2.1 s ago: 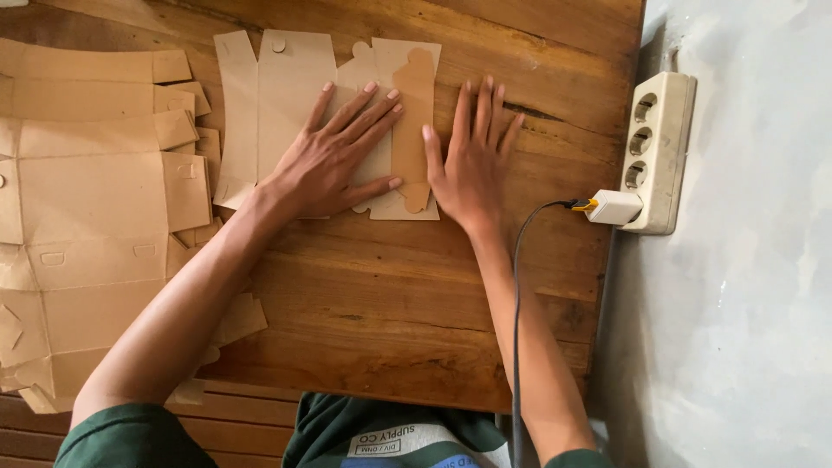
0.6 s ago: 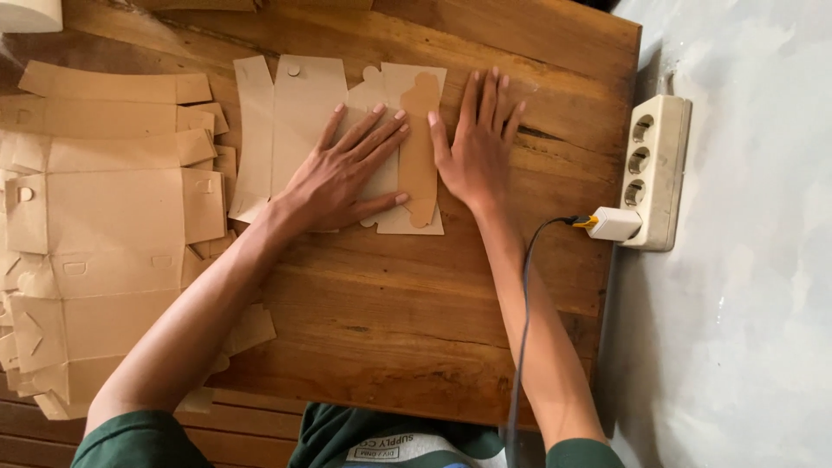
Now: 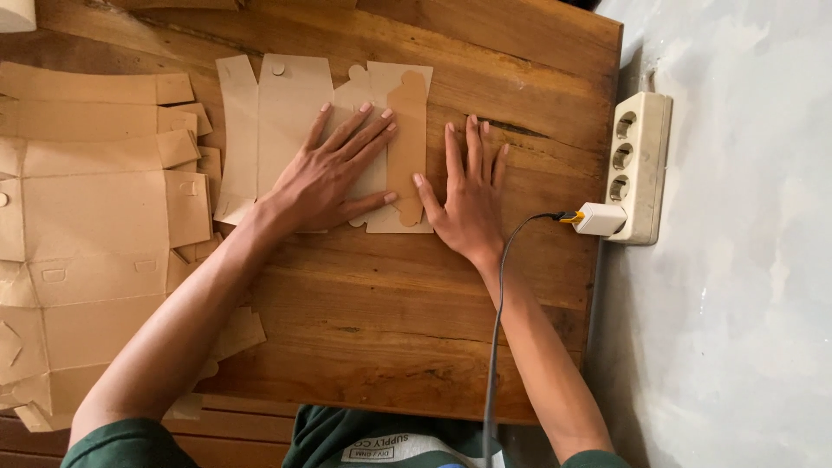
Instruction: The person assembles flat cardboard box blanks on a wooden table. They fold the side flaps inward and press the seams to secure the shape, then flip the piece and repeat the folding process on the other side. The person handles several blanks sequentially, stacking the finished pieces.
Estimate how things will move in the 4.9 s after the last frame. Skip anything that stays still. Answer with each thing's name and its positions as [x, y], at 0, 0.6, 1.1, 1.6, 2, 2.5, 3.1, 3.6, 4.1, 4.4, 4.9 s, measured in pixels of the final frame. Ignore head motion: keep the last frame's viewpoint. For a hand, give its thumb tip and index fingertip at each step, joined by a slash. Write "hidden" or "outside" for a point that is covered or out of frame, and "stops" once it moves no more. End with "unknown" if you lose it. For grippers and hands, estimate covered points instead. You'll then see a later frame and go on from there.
left hand: [392, 200]/[396, 129] [394, 195]/[395, 123] [395, 196]/[395, 122] [393, 198]/[397, 128] [393, 195]/[395, 123] [393, 197]/[395, 128] [393, 201]/[392, 130] [394, 199]/[394, 129] [392, 201]/[391, 124] [393, 205]/[387, 126] [362, 172]/[367, 103]
right hand: [417, 176]/[448, 125] [419, 98]/[468, 58] [416, 89]/[461, 42] [418, 162]/[453, 112] [420, 111]/[469, 73] [415, 127]/[461, 87] [416, 161]/[454, 119] [419, 107]/[457, 75] [416, 176]/[436, 134] [421, 167]/[432, 113] [426, 177]/[397, 161]

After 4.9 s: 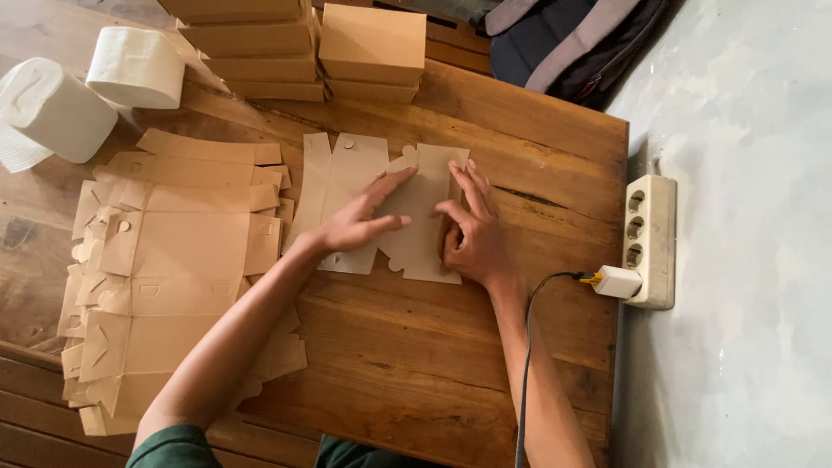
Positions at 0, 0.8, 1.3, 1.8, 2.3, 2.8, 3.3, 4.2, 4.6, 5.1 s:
flat brown cardboard box blank: [380, 208] [376, 152] [367, 218] [356, 216] [352, 217] [345, 223] [342, 221] [314, 221] stops
left hand: [408, 222]/[416, 170] [223, 116]/[308, 130] [302, 142]/[284, 145] [406, 212]/[397, 161] [410, 235]/[405, 178] [362, 208]/[325, 141] [301, 165]/[266, 154] [390, 220]/[377, 162] [390, 217]/[378, 157] [390, 220]/[380, 155]
right hand: [460, 232]/[436, 217] [501, 187]/[503, 194] [458, 206]/[459, 194] [436, 206]/[427, 186] [425, 217]/[428, 181] [416, 222]/[426, 185] [418, 217]/[426, 182] [393, 214]/[396, 171] [386, 180]/[395, 142] [390, 169]/[401, 134]

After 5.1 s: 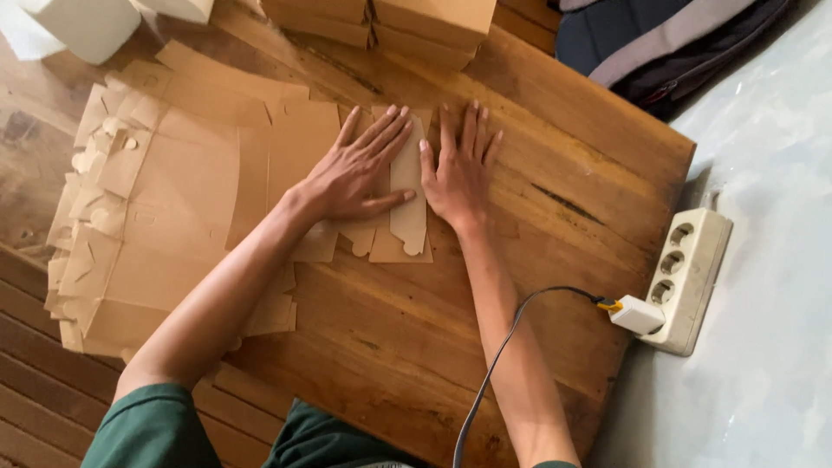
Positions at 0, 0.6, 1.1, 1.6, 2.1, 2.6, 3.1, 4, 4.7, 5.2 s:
left hand: [411, 199]/[415, 125] [415, 198]/[415, 124] [410, 199]/[415, 130] [408, 201]/[414, 130] [406, 203]/[413, 132] [406, 205]/[414, 129] [405, 204]/[414, 128] [405, 201]/[414, 128] [394, 167]/[410, 110] [408, 202]/[408, 200]
right hand: [423, 142]/[443, 105] [417, 209]/[434, 149] [419, 183]/[436, 136] [420, 150]/[435, 112] [418, 209]/[432, 165] [417, 183]/[437, 143] [422, 136]/[448, 103] [417, 199]/[431, 158] [399, 192]/[425, 149] [467, 171]/[464, 138]

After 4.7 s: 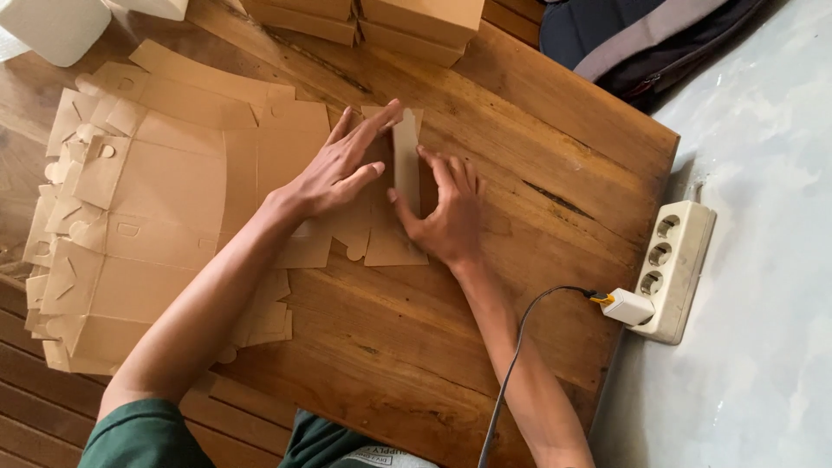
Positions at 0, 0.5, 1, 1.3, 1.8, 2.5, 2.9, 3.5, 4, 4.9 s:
flat brown cardboard box blank: [325, 185] [335, 171] [328, 186] [341, 175] [343, 181] [323, 172] stops
left hand: [387, 170]/[400, 111] [403, 206]/[402, 204] [347, 210]/[353, 199] [194, 159]/[224, 160] [431, 213]/[422, 147] [422, 221]/[410, 142] [420, 230]/[411, 138] stops
right hand: [392, 194]/[416, 150] [459, 171]/[456, 138] [450, 208]/[451, 222] [435, 226]/[418, 243] [472, 183]/[474, 160] [427, 209]/[431, 162] [425, 218]/[445, 150] [407, 203]/[441, 150] [426, 222]/[454, 176] [412, 208]/[451, 162]

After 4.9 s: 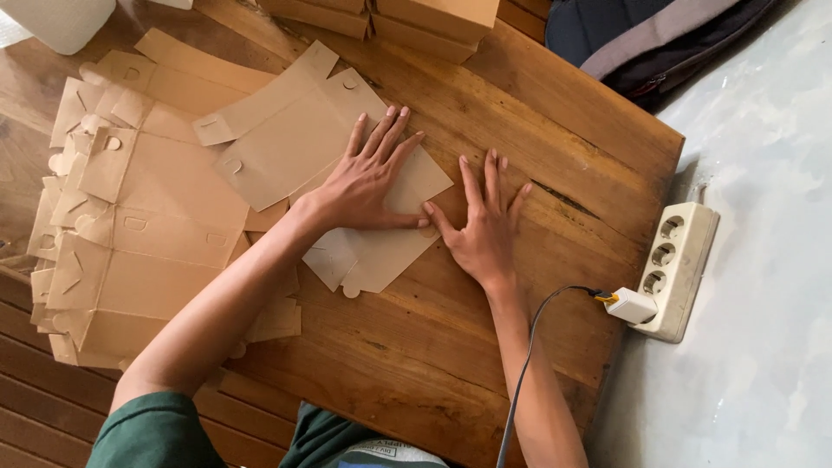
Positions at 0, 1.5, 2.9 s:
left hand: [428, 230]/[422, 137] [428, 232]/[421, 138] [407, 217]/[418, 132]
right hand: [423, 206]/[462, 160] [436, 218]/[465, 179] [423, 227]/[443, 189]

